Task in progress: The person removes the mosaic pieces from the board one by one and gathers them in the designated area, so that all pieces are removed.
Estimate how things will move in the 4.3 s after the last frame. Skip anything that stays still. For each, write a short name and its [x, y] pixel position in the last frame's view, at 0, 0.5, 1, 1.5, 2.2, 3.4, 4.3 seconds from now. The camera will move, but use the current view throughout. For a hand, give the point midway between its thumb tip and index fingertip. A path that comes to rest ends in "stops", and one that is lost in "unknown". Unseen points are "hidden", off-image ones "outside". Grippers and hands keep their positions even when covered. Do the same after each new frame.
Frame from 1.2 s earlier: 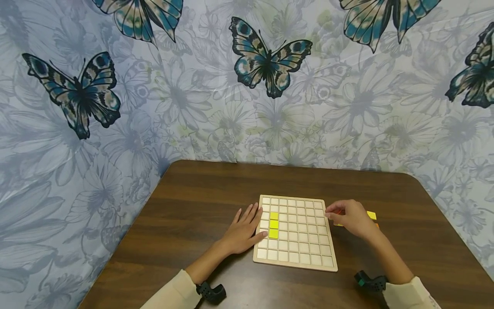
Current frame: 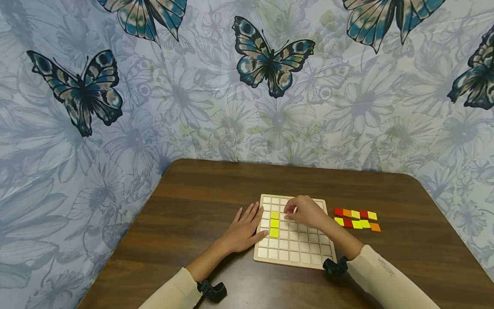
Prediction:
yellow square mosaic tile: [275, 215] [275, 215] [275, 215] [275, 216] [275, 216] [296, 219] [321, 222]
right hand: [279, 216] [271, 216] [270, 216] [270, 214] [270, 212] [291, 216] [317, 218]

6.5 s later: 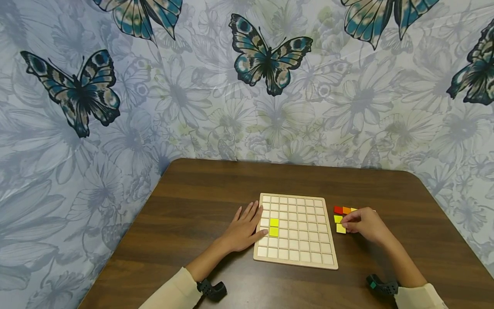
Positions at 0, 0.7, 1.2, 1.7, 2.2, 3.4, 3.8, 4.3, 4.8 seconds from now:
right hand: [336, 226] [338, 225] [335, 223] [319, 223] [297, 222] [271, 222] stops

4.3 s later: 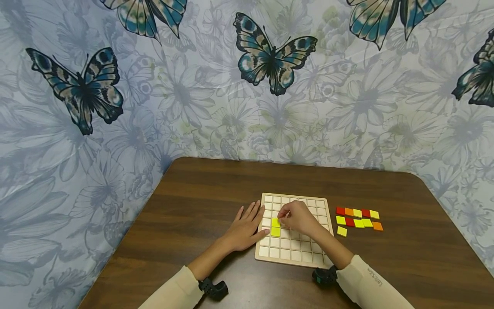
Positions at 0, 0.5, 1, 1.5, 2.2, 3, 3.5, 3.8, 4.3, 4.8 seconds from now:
yellow square mosaic tile: [276, 222] [276, 223] [281, 223] [293, 225] [313, 225] [335, 225] [342, 226] [346, 227] [352, 228] [354, 231]
right hand: [272, 220] [272, 220] [277, 220] [288, 221] [309, 222] [330, 222] [338, 223] [342, 224] [347, 225] [350, 228]

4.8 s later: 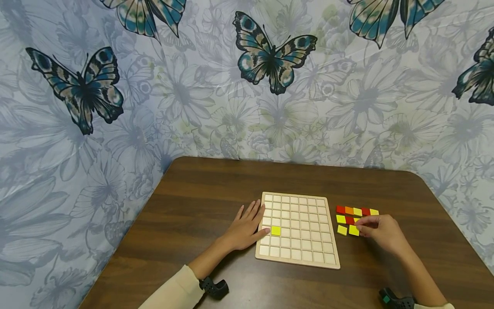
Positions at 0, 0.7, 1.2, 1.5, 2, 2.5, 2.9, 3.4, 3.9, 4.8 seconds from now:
right hand: [349, 227] [347, 229] [348, 227] [345, 224] [325, 219] [302, 220] [290, 219] [277, 222] [272, 227] [272, 230]

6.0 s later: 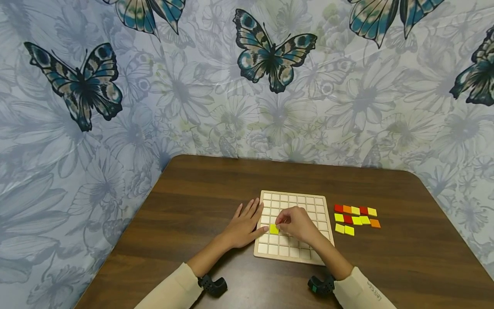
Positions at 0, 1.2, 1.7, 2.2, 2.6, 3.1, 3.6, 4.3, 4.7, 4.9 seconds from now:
yellow square mosaic tile: [274, 229] [284, 219] [291, 213] [296, 209] [298, 207] [298, 205] [309, 207] [324, 215] [329, 217] [333, 216]
right hand: [270, 226] [280, 215] [286, 210] [293, 206] [295, 204] [295, 203] [305, 204] [320, 213] [325, 213] [329, 214]

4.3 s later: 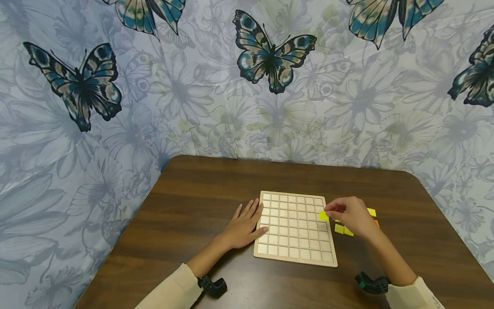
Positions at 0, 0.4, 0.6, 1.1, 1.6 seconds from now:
yellow square mosaic tile: [323, 215] [329, 217] [333, 216] [344, 220] hidden
right hand: [319, 213] [324, 214] [328, 214] [340, 217] unknown

